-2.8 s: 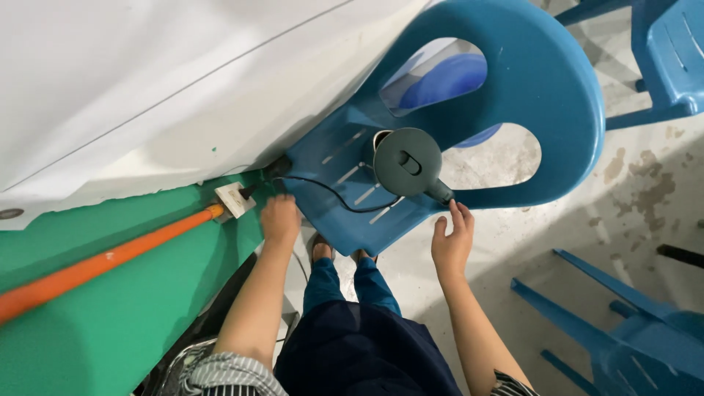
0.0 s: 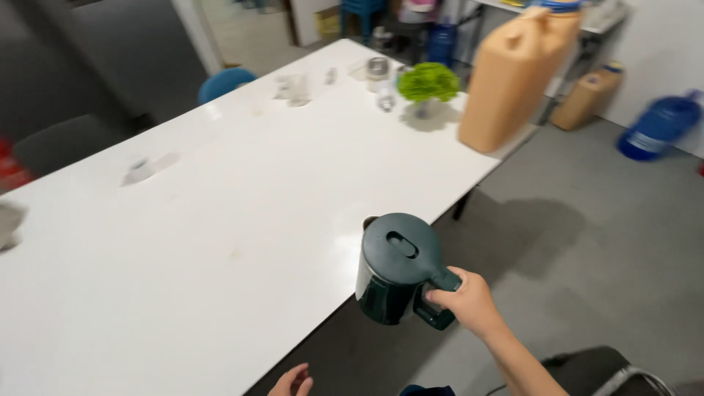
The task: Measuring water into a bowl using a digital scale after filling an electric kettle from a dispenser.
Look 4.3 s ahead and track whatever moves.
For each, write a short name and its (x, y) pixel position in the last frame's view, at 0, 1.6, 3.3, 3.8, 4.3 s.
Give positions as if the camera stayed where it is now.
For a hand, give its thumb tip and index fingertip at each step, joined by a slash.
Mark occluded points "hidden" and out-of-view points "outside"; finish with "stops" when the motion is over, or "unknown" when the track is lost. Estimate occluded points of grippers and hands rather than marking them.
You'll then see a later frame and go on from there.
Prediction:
dark green electric kettle: (398, 267) (690, 98) outside outside outside
left hand: (309, 377)/(305, 365) (534, 148)/(527, 161) unknown
right hand: (430, 295)/(431, 286) outside outside outside outside

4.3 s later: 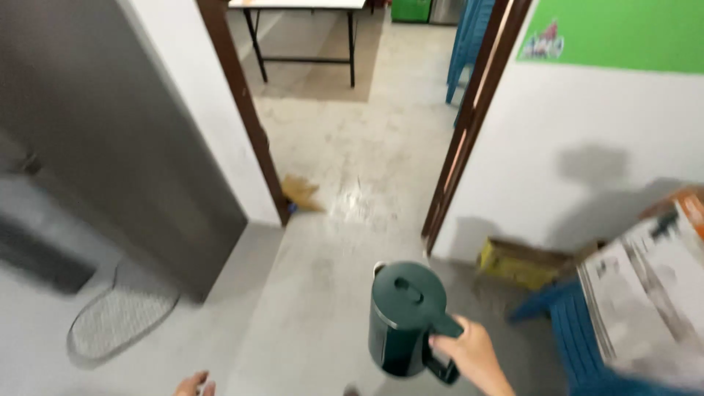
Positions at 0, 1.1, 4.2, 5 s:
dark green electric kettle: (407, 318) (340, 73) outside outside
left hand: (222, 346)/(215, 337) (315, 106)/(311, 103) (187, 15)/(189, 17) outside
right hand: (434, 352)/(438, 344) (354, 84)/(355, 87) (213, 3)/(216, 5) outside

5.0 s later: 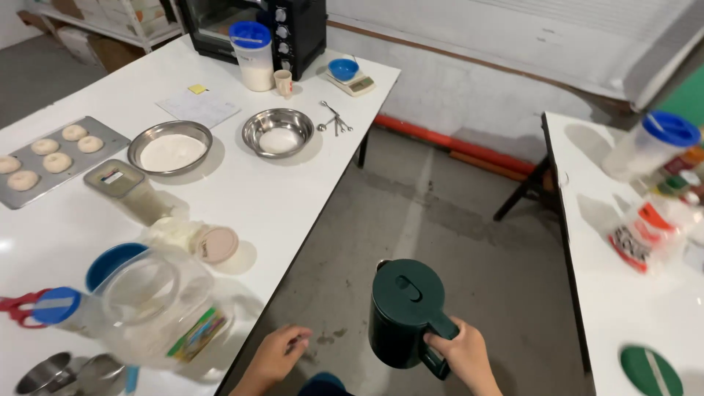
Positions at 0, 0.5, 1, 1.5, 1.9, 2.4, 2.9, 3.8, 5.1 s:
dark green electric kettle: (406, 311) (397, 151) (390, 64) (371, 37) (351, 35) (333, 32) (340, 30) stops
left hand: (306, 340)/(309, 332) (340, 211)/(339, 209) (349, 161)/(348, 160) (355, 144)/(350, 147) (341, 118)/(337, 121) (346, 111)/(342, 115) (366, 108)/(361, 114) (370, 98)/(366, 104) (371, 82)/(361, 79)
right hand: (429, 333)/(436, 331) (420, 196)/(425, 198) (407, 110)/(411, 111) (382, 77)/(383, 79) (364, 75)/(366, 77) (349, 70)/(347, 74) (381, 88)/(376, 84) (378, 90)/(371, 88) (370, 79)/(361, 76)

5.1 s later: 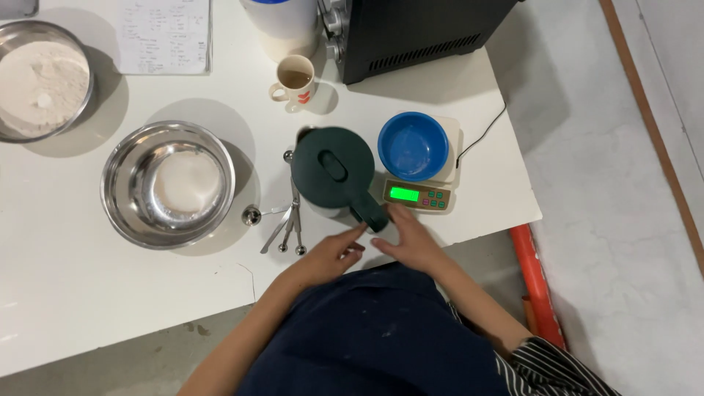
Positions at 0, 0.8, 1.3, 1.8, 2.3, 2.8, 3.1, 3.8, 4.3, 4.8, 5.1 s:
dark green electric kettle: (333, 172) (415, 206) (461, 191) (468, 187) stops
left hand: (360, 255)/(366, 223) (303, 255)/(306, 243) (321, 268)/(322, 257) (319, 268)/(321, 260) (323, 262)/(323, 254) (320, 266)/(320, 258) (320, 267)/(320, 259) (317, 274)/(317, 266) (315, 273)/(315, 265) (315, 271)/(314, 263) (325, 283)/(319, 266)
right hand: (377, 238)/(383, 211) (484, 229)/(486, 224) (518, 174)/(527, 180) (514, 164)/(526, 170) (513, 159)/(524, 163) (515, 160)/(524, 166) (513, 160)/(524, 165) (517, 158)/(532, 165) stops

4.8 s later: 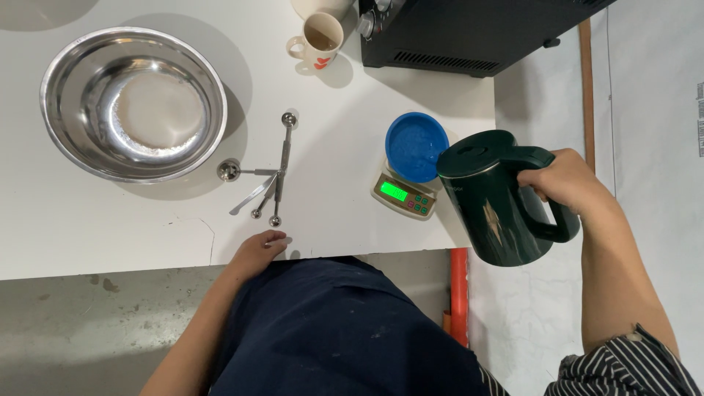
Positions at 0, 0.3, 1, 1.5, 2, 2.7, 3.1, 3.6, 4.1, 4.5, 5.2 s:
dark green electric kettle: (494, 197) (494, 196) (494, 197) (492, 197) (496, 196) (501, 199) (497, 197) (495, 197) (494, 197) (496, 198) (511, 203)
left hand: (284, 244)/(283, 236) (291, 259)/(286, 240) (293, 261)/(286, 241) (292, 261)/(286, 241) (292, 261)/(285, 240) (291, 258)/(283, 239) (291, 256)/(282, 238) (292, 255)/(282, 238) (292, 255)/(283, 238) (292, 256)/(282, 238) (330, 208)/(328, 199)
right hand: (521, 179)/(534, 190) (520, 179)/(534, 189) (520, 181)/(533, 190) (519, 181)/(533, 190) (527, 181)/(541, 193) (535, 183)/(547, 195) (524, 181)/(538, 192) (520, 181)/(536, 191) (521, 182)/(536, 190) (533, 187)/(542, 196) (566, 219)/(568, 223)

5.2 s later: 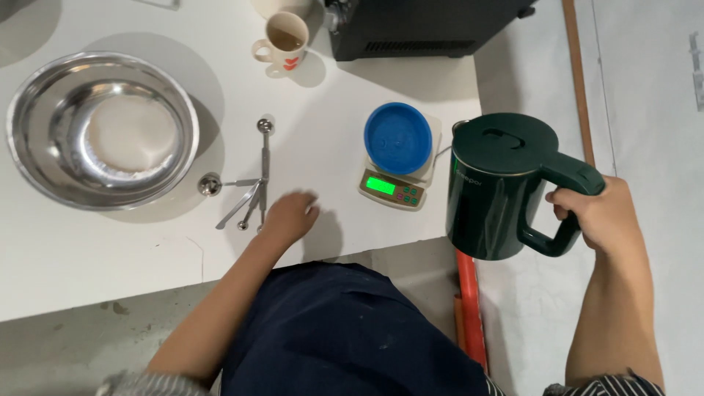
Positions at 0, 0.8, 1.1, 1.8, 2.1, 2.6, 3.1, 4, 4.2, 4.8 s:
dark green electric kettle: (498, 185) (497, 192) (488, 188) (475, 181) (474, 181) (476, 180) (479, 180) (493, 176) (485, 178) (476, 177)
left hand: (318, 209)/(316, 200) (395, 147)/(380, 136) (348, 144)/(348, 139) (308, 214)/(306, 189) stops
right hand: (556, 196)/(559, 199) (545, 206)/(551, 212) (531, 195)/(537, 199) (499, 166)/(504, 168) (494, 165)/(501, 169) (493, 163)/(501, 167) (514, 169)/(523, 177) (545, 172)/(554, 179) (524, 166)/(531, 173) (497, 161)/(510, 168)

